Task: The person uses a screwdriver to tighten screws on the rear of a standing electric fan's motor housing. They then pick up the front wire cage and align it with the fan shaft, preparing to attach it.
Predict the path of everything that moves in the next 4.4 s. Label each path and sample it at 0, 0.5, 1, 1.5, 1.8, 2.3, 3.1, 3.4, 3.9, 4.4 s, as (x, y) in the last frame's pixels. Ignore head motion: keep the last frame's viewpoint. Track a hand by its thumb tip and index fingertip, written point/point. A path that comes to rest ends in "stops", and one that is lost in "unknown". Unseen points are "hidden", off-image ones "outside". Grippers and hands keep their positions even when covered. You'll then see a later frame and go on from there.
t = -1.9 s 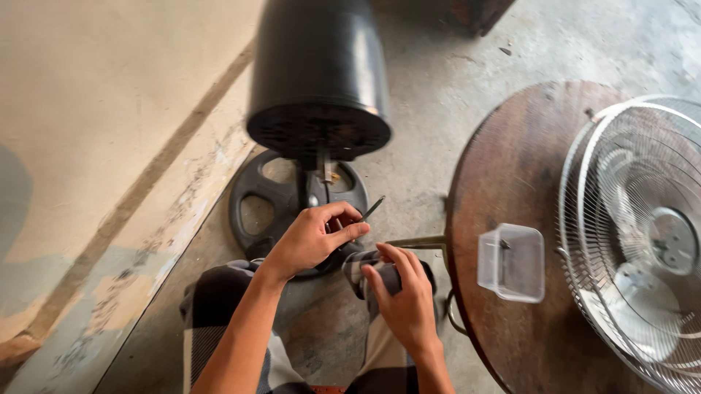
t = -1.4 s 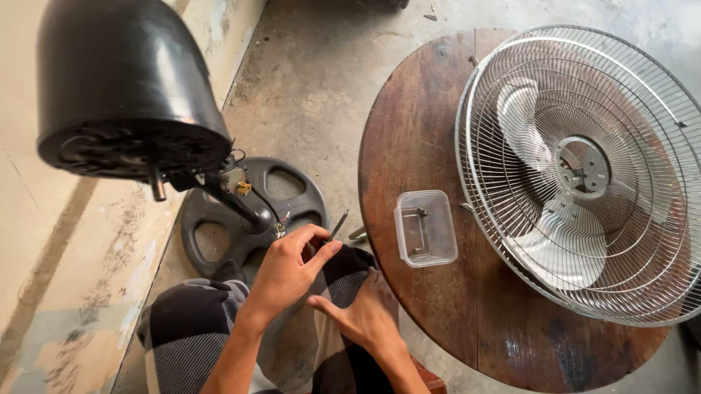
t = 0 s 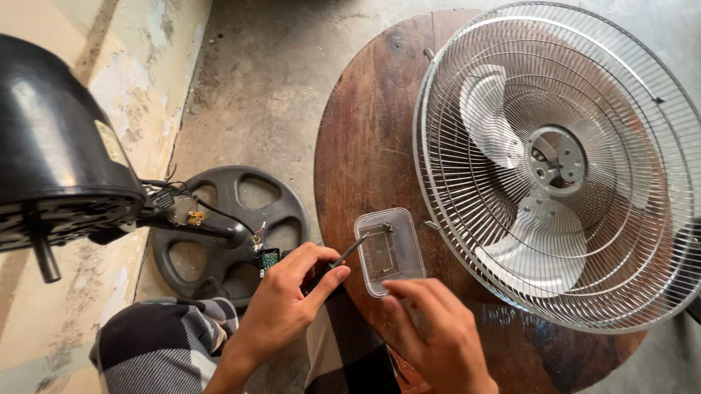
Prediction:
black-handled screwdriver: (337, 262) (341, 258) (339, 254) (344, 258) (339, 256) (323, 254) (299, 265) (278, 301) (211, 314) (180, 314)
small metal screw: (386, 270) (386, 270) (386, 270) hidden hidden hidden (343, 280) (311, 302) (251, 325) (231, 315)
left hand: (344, 273)/(335, 264) (352, 267)/(343, 257) (349, 262)/(339, 254) (351, 267)/(342, 258) (347, 263)/(338, 255) (333, 260)/(323, 253) (302, 289)/(306, 271) (300, 336)/(291, 311) (243, 344)/(229, 329) (217, 339)/(202, 325)
right hand: (387, 300)/(388, 281) (392, 268)/(391, 249) (400, 254)/(398, 235) (406, 288)/(384, 268) (402, 287)/(389, 273) (397, 270)/(392, 262) (348, 293)/(349, 276) (306, 318)/(306, 304) (253, 335)/(253, 324) (238, 312)/(235, 303)

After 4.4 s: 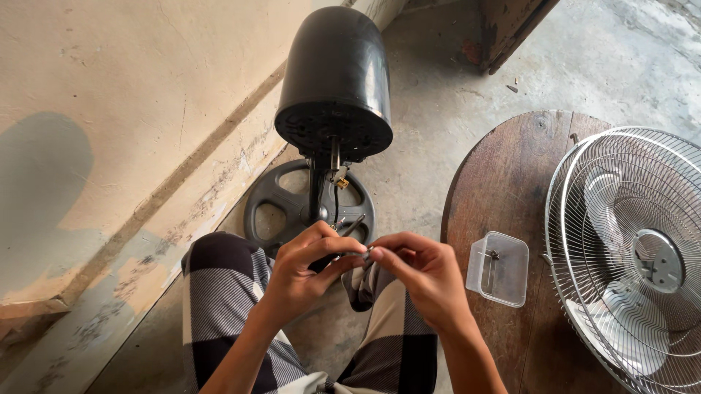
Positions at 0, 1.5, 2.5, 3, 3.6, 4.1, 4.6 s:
black-handled screwdriver: (345, 233) (307, 115) (326, 123) (336, 117) (370, 121) (387, 122) (392, 117)
small metal screw: (367, 254) (377, 154) (384, 145) (391, 143) (407, 145) hidden hidden
left hand: (359, 265)/(362, 247) (330, 120)/(321, 86) (351, 124)/(333, 90) (355, 122)/(342, 82) (370, 128)/(363, 87) (372, 114)/(370, 92) (363, 114)/(369, 97)
right hand: (377, 253)/(372, 246) (382, 162)/(383, 149) (387, 154)/(392, 140) (391, 151)/(397, 140) (412, 148)/(422, 132) (419, 152)/(427, 139) (416, 152)/(425, 139)

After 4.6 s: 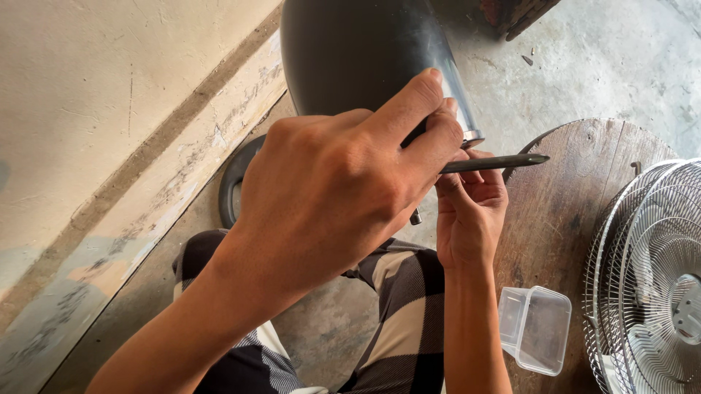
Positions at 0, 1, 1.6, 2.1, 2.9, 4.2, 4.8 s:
black-handled screwdriver: (466, 165) (463, 155) (406, 114) (370, 90) (367, 92) (362, 104) (345, 99)
small metal screw: hidden hidden (430, 150) (426, 149) (427, 148) (428, 148) (454, 152)
standing fan with black motor housing: (372, 66) (362, 63) (375, 67) (385, 74) (394, 78) stops
left hand: (415, 150)/(431, 128) (438, 166)/(433, 121) (431, 140)/(404, 109) (421, 115)/(400, 76) (417, 117)/(396, 78) (414, 129)/(388, 97) (403, 121)/(380, 89)
right hand: (450, 170)/(463, 153) (443, 174)/(455, 165) (426, 161)/(432, 160) (421, 161)/(433, 153) (416, 160)/(438, 150) (420, 158)/(436, 150) (448, 159)/(461, 141)

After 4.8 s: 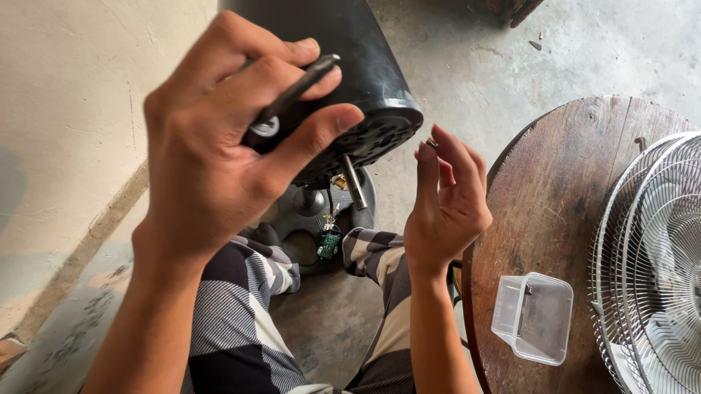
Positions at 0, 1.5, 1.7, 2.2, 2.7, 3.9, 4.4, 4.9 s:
black-handled screwdriver: (287, 100) (274, 54) (275, 55) (272, 91) (254, 55) (251, 40) (244, 33) (251, 33)
small metal screw: (432, 143) (397, 139) (399, 138) (396, 137) (390, 136) (384, 139) (381, 139) (376, 146)
left hand: (349, 116)/(323, 87) (317, 96)/(304, 41) (323, 99)/(310, 35) (325, 130)/(313, 67) (299, 90)/(294, 39) (306, 100)/(299, 50) (309, 93)/(299, 45) (307, 89)/(300, 43)
right hand: (427, 151)/(438, 131) (389, 146)/(402, 123) (389, 148)/(403, 126) (389, 146)/(403, 124) (382, 144)/(405, 116) (383, 152)/(401, 127) (382, 149)/(393, 127) (374, 154)/(389, 140)

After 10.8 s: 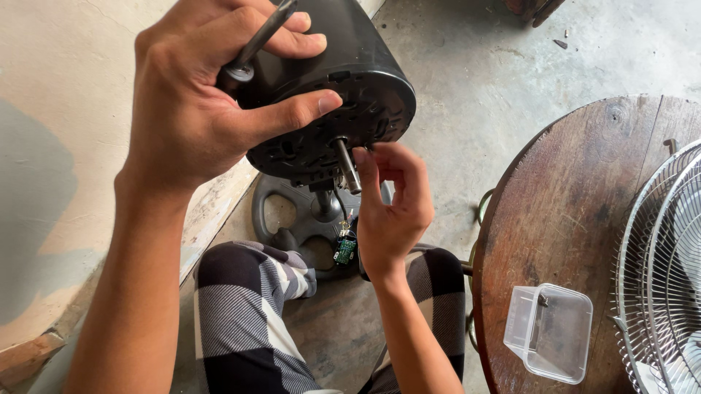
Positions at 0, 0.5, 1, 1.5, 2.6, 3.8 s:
black-handled screwdriver: (252, 48) (253, 50) (257, 51) (251, 53) (246, 70) (230, 144)
standing fan with black motor housing: (320, 74) (319, 77) (321, 77) (318, 79) (319, 83) (326, 87)
left hand: (318, 104)/(300, 57) (318, 106)/(301, 59) (321, 107)/(304, 60) (315, 108)/(301, 62) (324, 124)/(300, 73) (317, 182)/(252, 70)
right hand: (360, 158)/(374, 148) (363, 160)/(374, 150) (361, 161)/(374, 155) (363, 162)/(374, 154) (359, 166)/(374, 159) (367, 182)/(382, 163)

